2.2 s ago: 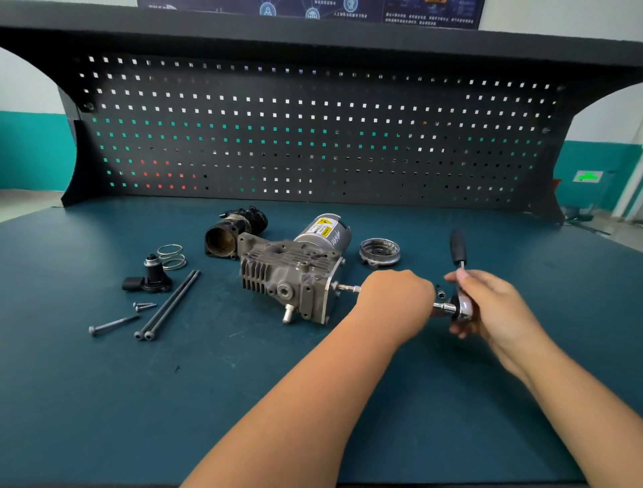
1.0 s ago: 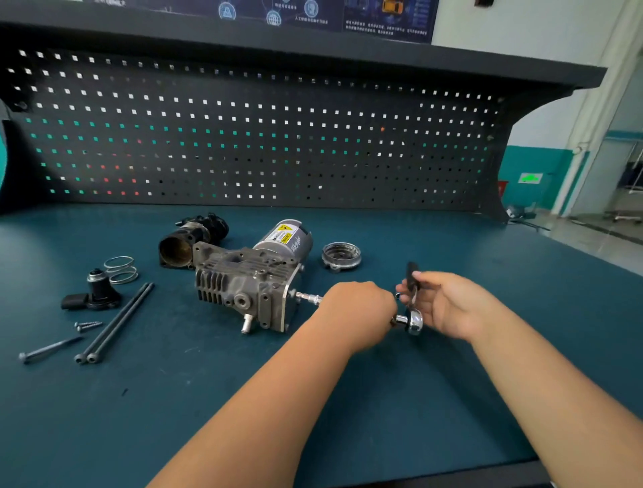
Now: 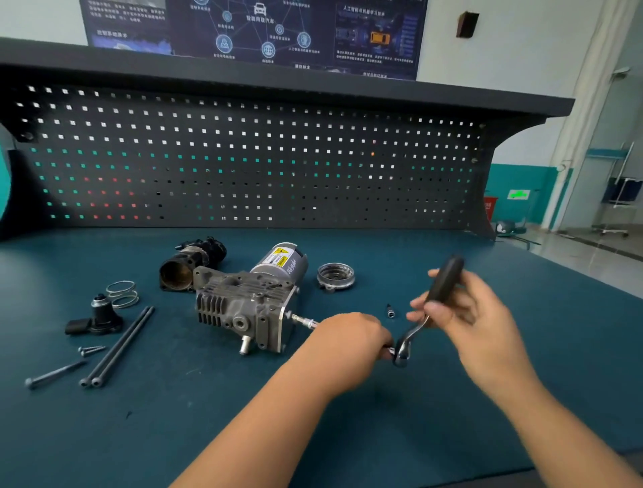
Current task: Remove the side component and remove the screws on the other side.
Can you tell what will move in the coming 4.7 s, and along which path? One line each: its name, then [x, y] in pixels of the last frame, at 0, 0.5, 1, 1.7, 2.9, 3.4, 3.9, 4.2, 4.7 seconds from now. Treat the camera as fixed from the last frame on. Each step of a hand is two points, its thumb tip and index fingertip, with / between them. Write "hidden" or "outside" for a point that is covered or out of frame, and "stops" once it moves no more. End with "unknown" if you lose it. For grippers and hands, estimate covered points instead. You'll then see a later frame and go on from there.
ratchet wrench with extension bar: [402, 353] [400, 346] [404, 337] [402, 330] [405, 340] [407, 337] [408, 334] [408, 332] [402, 337]
left hand: [378, 342]/[383, 345] [378, 336]/[383, 332] [380, 327]/[380, 326] [387, 319]/[381, 317] [389, 328]/[375, 330] [387, 325]/[379, 321] [386, 322]/[382, 318] [389, 324]/[383, 317] [379, 323]/[378, 323]
right hand: [422, 298]/[426, 276] [408, 281]/[403, 277] [425, 308]/[429, 282] [415, 330]/[406, 310] [418, 301]/[410, 296] [412, 292]/[402, 277] [407, 285]/[383, 322] [402, 304]/[384, 322] [398, 326]/[397, 333]

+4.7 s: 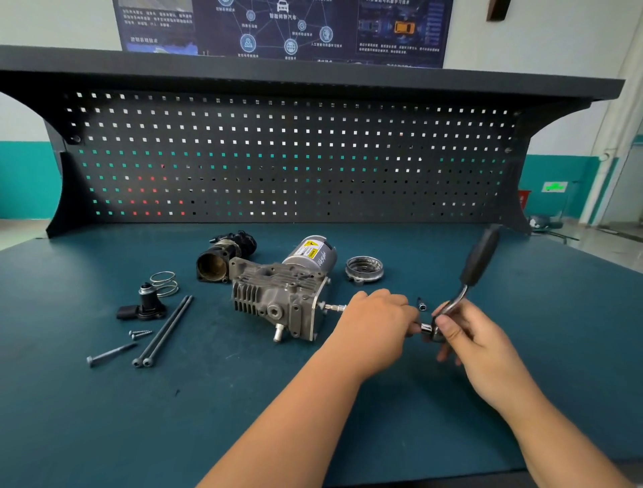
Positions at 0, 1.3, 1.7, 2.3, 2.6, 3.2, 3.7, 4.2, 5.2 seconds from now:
ratchet wrench with extension bar: [437, 328] [455, 322] [456, 322] [453, 324] [454, 325] [436, 303] [432, 308] stops
air compressor with motor: [284, 290] [284, 290] [284, 290] [284, 290] [284, 290] [284, 290] [293, 297] stops
left hand: [413, 314]/[411, 314] [323, 301]/[328, 291] [330, 303]/[335, 292] [124, 325]/[126, 324] [126, 327]/[122, 335] [152, 281]/[154, 297] [328, 260]/[336, 274] [330, 278]/[342, 280] [325, 276]/[341, 280]
right hand: [434, 317]/[433, 324] [457, 304]/[451, 317] [460, 306]/[453, 319] [457, 306]/[450, 324] [459, 307]/[451, 325] [437, 285]/[435, 306] [428, 289]/[430, 310] [426, 288]/[424, 308] [428, 285]/[424, 306]

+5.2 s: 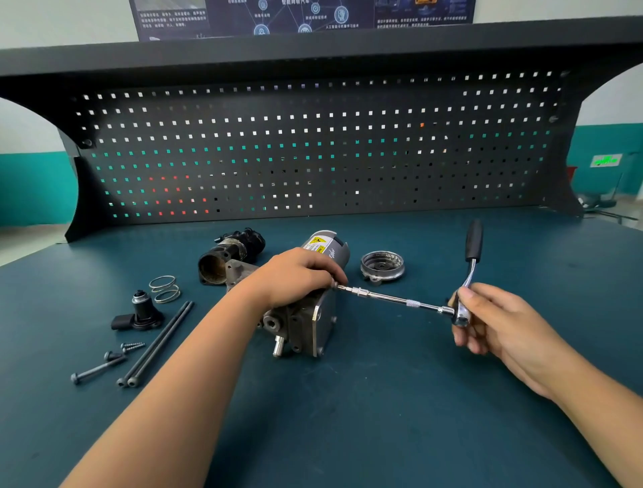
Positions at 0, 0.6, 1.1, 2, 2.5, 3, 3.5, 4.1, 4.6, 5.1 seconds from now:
ratchet wrench with extension bar: [461, 313] [459, 297] [459, 305] [459, 308] [461, 296] [458, 296] [459, 308] [458, 295] [457, 309] [453, 303]
air compressor with motor: [297, 309] [303, 301] [306, 294] [300, 301] stops
left hand: [331, 279]/[350, 284] [380, 244]/[379, 287] [396, 293]/[394, 311] [396, 293]/[392, 314] [396, 290]/[389, 305] [395, 290]/[385, 309] [391, 293]/[383, 309] [392, 287]/[390, 307] [391, 292]/[383, 308] [391, 292]/[379, 309]
right hand: [457, 288]/[452, 314] [445, 269]/[456, 311] [449, 276]/[458, 315] [415, 309]/[437, 300] [445, 294]/[436, 296] [436, 296]/[439, 301] [446, 276]/[457, 327] [436, 314]/[437, 288] [446, 285]/[458, 320] [441, 291]/[449, 309]

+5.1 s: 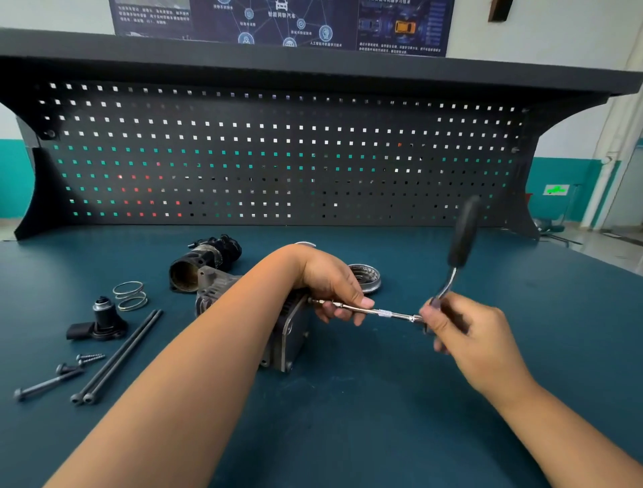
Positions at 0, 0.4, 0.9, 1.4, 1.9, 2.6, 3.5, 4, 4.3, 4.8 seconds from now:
ratchet wrench with extension bar: [428, 318] [434, 319] [434, 323] [430, 324] [428, 329] [423, 340] [422, 332] [417, 331] stops
left hand: [369, 305]/[357, 322] [373, 300]/[356, 319] [362, 308]/[348, 315] [379, 237]/[383, 292] [363, 274]/[358, 300] [356, 283]/[348, 315] [356, 284]/[348, 309] [357, 282]/[344, 309] [362, 280]/[355, 299] [366, 286]/[354, 306]
right hand: [417, 306]/[424, 323] [408, 320]/[422, 322] [430, 281]/[428, 333] [418, 295]/[433, 336] [414, 307]/[432, 342] [415, 304]/[414, 354] [399, 341]/[410, 338] [395, 335]/[407, 343] [394, 334]/[409, 348] [399, 332]/[408, 346]

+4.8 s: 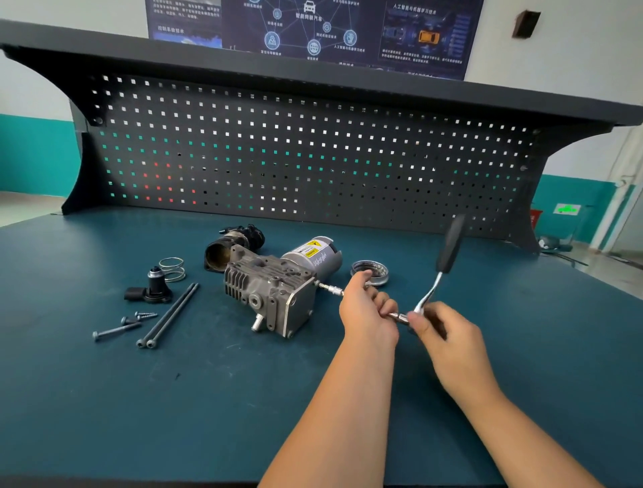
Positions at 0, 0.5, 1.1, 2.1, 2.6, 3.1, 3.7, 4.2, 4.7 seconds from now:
left hand: [378, 276]/[368, 290] [373, 271]/[362, 297] [372, 271]/[365, 290] [371, 268]/[361, 294] [369, 270]/[360, 298] [362, 267]/[357, 293] stops
right hand: [404, 315]/[410, 326] [409, 303]/[408, 327] [400, 329]/[407, 310] [397, 327]/[407, 319] [402, 314]/[408, 323] [395, 328]/[400, 323] [401, 315]/[404, 328] [394, 318]/[399, 326] [389, 328]/[403, 322]

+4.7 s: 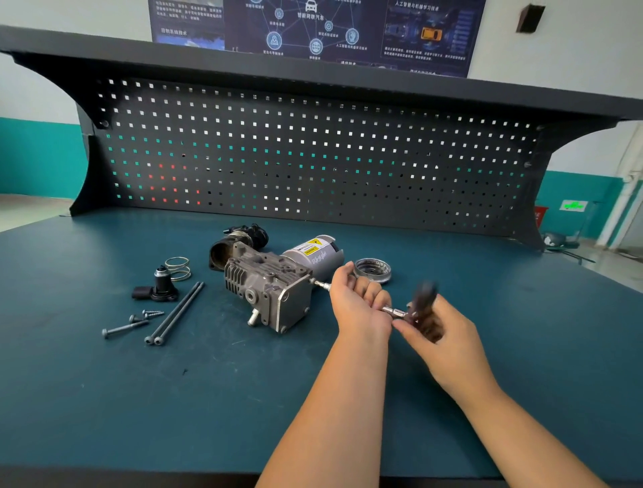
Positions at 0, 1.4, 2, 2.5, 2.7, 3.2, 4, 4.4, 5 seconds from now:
ratchet wrench with extension bar: [412, 316] [406, 319] [403, 323] [400, 323] [397, 326] [399, 324] [400, 330] [402, 323] [396, 325]
left hand: [361, 264]/[355, 289] [338, 273]/[352, 282] [328, 285]/[348, 291] [334, 289]/[345, 292] [334, 289]/[344, 294] [336, 291]/[342, 296] [329, 285]/[342, 293] [331, 281]/[345, 289] [352, 283]/[351, 291]
right hand: [392, 324]/[405, 318] [397, 320]/[396, 313] [405, 302]/[402, 316] [388, 317]/[393, 320] [383, 328]/[389, 327] [388, 321]/[391, 319] [391, 312]/[394, 346] [387, 329]/[397, 320] [389, 316]/[392, 336]

